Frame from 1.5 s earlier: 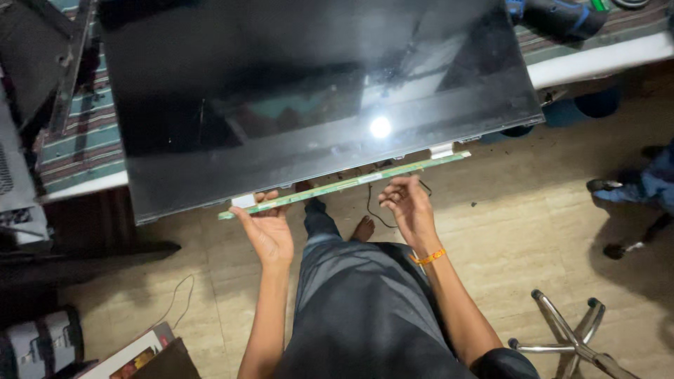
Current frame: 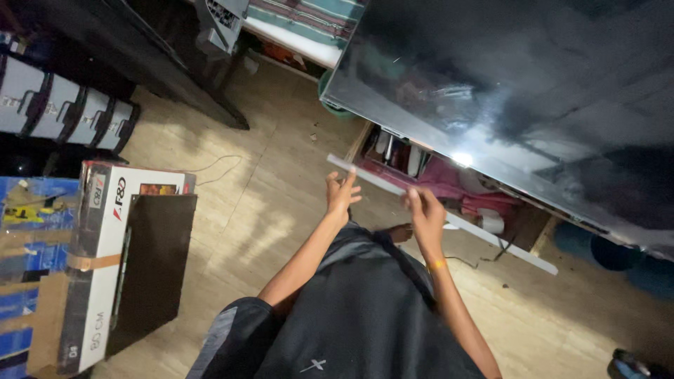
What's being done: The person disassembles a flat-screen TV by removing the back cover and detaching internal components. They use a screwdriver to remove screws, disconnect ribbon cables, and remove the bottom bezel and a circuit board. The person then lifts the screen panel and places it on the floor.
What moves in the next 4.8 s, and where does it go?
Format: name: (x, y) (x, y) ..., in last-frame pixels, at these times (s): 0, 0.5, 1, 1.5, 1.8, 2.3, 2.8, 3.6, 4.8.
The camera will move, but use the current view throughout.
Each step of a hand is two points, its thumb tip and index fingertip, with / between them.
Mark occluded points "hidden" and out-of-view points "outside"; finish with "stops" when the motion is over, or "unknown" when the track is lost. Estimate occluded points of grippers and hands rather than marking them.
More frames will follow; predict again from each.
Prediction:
long green circuit board strip: hidden hidden hidden hidden hidden hidden (484, 193) (499, 184) (486, 198)
wooden drawer with grey front: (447, 198) (439, 213) (443, 209) (454, 195) (459, 192) (490, 198) (526, 216) (526, 216) hidden
yellow and black anti-static card: hidden hidden (399, 200) (421, 232) (462, 263) (505, 313) (524, 280) (535, 266) (607, 276)
left hand: (355, 165)/(341, 167) (345, 197)/(336, 196) (352, 186)/(341, 185) (396, 204)/(405, 207) (455, 241)/(456, 243) (500, 222)/(495, 234) (485, 183)/(476, 180) (499, 181)/(496, 180) (468, 188)/(472, 187)
right hand: (411, 188)/(405, 190) (344, 148)/(354, 151) (414, 214)/(419, 207) (422, 261)/(426, 254) (486, 292)/(521, 268) (541, 294)/(534, 282) (556, 259)/(549, 252) (577, 253)/(569, 245) (667, 286)/(651, 282)

